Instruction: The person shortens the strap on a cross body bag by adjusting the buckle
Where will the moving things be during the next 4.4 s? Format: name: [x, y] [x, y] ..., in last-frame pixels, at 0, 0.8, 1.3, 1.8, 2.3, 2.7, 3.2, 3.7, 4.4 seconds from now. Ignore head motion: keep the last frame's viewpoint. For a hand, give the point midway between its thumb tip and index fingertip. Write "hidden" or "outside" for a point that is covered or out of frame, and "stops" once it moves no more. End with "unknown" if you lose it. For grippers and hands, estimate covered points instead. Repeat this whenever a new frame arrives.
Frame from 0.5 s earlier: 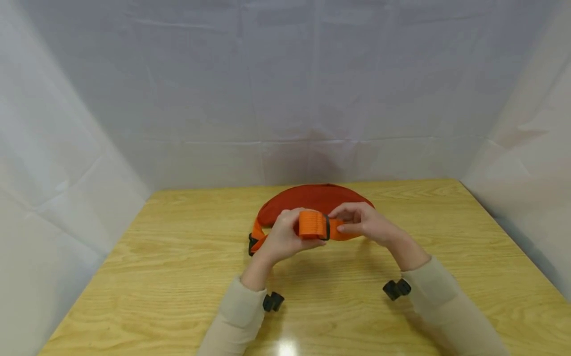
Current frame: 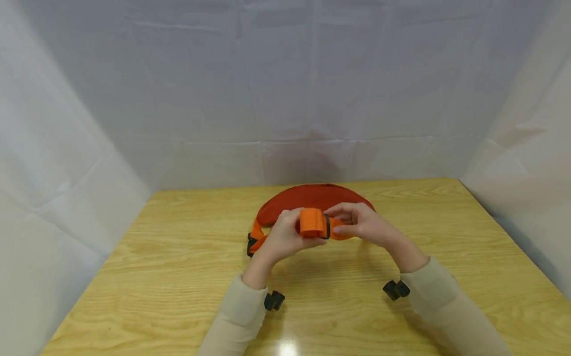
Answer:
left hand: [315, 229] [312, 226] [307, 223] [299, 227] [287, 228] [273, 228] [260, 228] [259, 226] [301, 219]

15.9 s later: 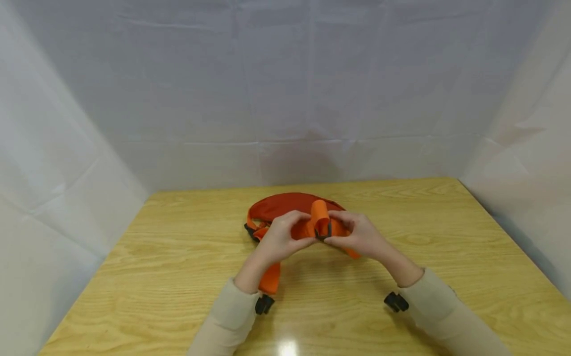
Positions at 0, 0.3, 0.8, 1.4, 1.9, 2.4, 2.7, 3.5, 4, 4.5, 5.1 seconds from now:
left hand: [307, 228] [302, 228] [285, 232] [269, 237] [259, 233] [265, 234] [288, 233] [316, 230] stops
right hand: [317, 225] [318, 224] [318, 224] [317, 224] [318, 225] [317, 224] [322, 228] [318, 227] [328, 225] stops

